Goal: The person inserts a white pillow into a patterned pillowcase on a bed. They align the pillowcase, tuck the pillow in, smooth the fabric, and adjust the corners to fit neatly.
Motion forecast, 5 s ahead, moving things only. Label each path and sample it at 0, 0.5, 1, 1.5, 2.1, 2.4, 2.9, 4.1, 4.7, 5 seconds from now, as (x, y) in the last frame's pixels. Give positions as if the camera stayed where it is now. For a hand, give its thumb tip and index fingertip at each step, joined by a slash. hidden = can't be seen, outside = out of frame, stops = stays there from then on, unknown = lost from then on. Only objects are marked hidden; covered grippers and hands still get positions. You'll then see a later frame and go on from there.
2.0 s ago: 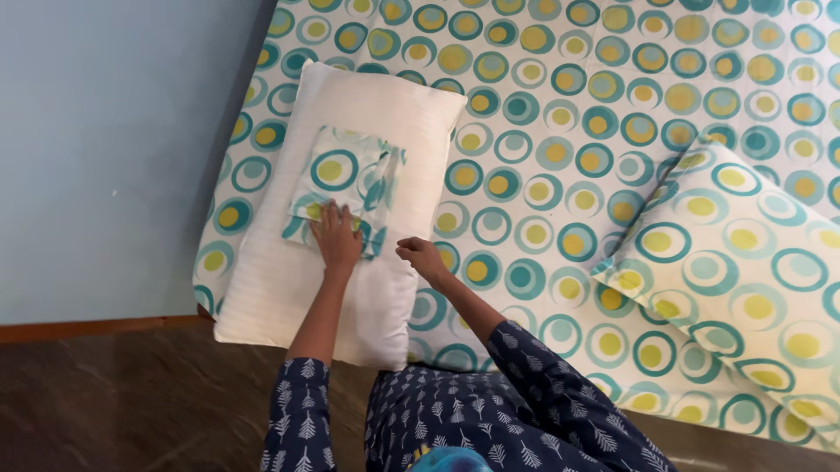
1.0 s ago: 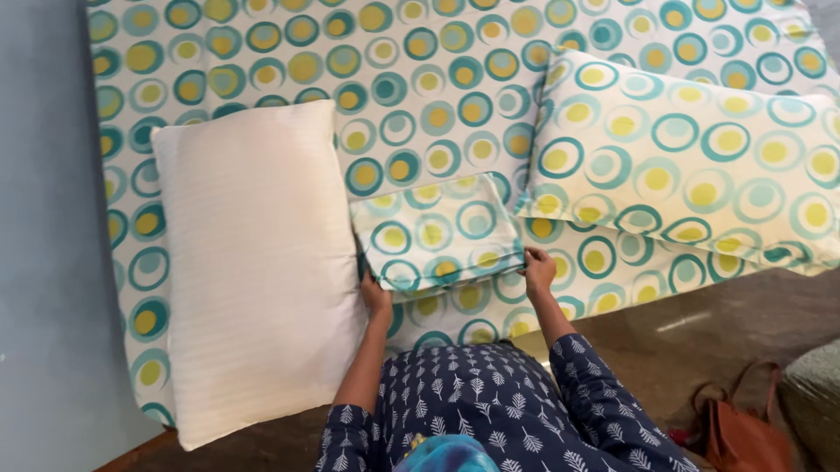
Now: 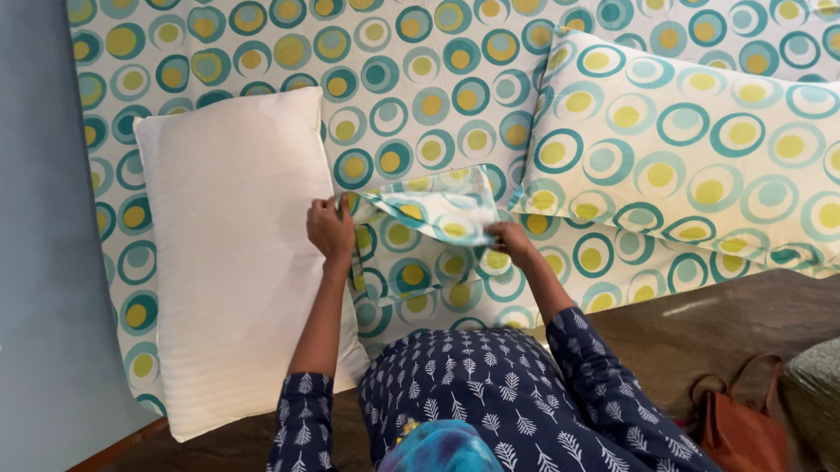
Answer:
teal and yellow circle-patterned pillowcase: (427, 229) (418, 192) (412, 183) (411, 188) (458, 173) (481, 172) (499, 173) (495, 154) (492, 156) (488, 159)
left hand: (343, 197)/(338, 199) (327, 119)/(332, 111) (339, 103)/(313, 81) (375, 234)/(361, 233) (528, 235)/(531, 202) (550, 229)/(548, 209) (415, 246)/(402, 241) (406, 240)/(397, 237) (382, 243)/(380, 248) (379, 267)/(379, 274)
right hand: (489, 225)/(485, 226) (487, 134)/(486, 125) (448, 122)/(473, 90) (406, 239)/(404, 247) (539, 139)/(535, 129) (578, 121)/(577, 99) (619, 102)/(628, 84) (463, 205)/(454, 217) (454, 227)/(447, 220) (476, 235)/(474, 229)

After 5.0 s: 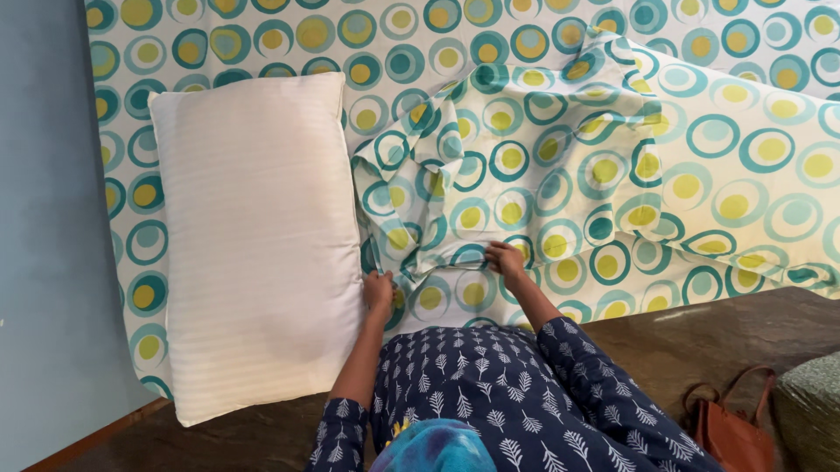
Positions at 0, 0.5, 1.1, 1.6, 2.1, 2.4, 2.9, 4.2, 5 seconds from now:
teal and yellow circle-patterned pillowcase: (505, 170) (505, 171) (501, 168) (517, 164) (507, 190) (483, 200) (471, 198) (468, 248) (454, 192)
left hand: (391, 271)/(390, 277) (398, 256)/(392, 249) (403, 247)/(406, 243) (390, 224)/(383, 220) (399, 208)/(385, 182) (389, 231)/(389, 223) (407, 255)/(402, 247) (441, 196)/(406, 157) (364, 74)/(364, 67)
right hand: (489, 245)/(487, 238) (571, 246)/(590, 263) (603, 179)/(611, 173) (648, 195)/(666, 205) (601, 177)/(629, 166) (559, 178)/(576, 147) (468, 251)/(460, 243) (559, 277)/(548, 261) (558, 115)/(544, 101)

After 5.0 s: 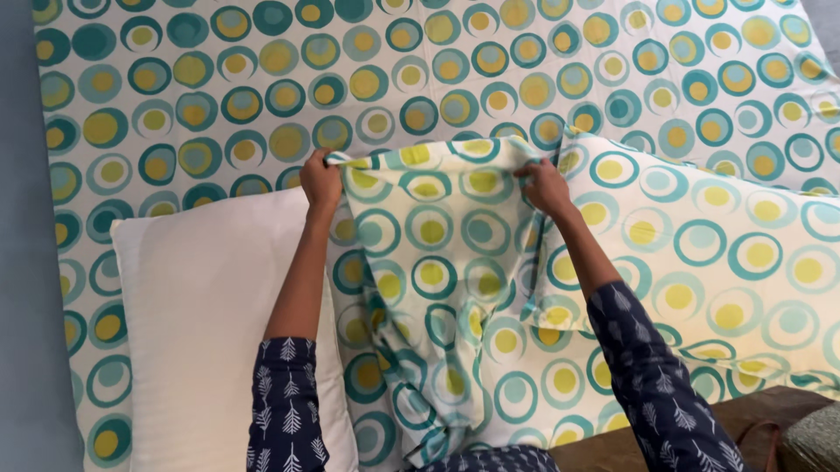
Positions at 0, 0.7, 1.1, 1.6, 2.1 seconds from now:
teal and yellow circle-patterned pillowcase: (430, 269) (416, 217) (410, 215) (422, 225) (413, 235)
left hand: (333, 157)/(332, 149) (419, 307)/(396, 279) (423, 366)/(396, 340) (427, 354)/(410, 336) (364, 373)/(364, 368)
right hand: (530, 188)/(516, 174) (482, 280)/(490, 255) (456, 336)/(458, 316) (465, 323)/(461, 320) (471, 309)/(471, 318)

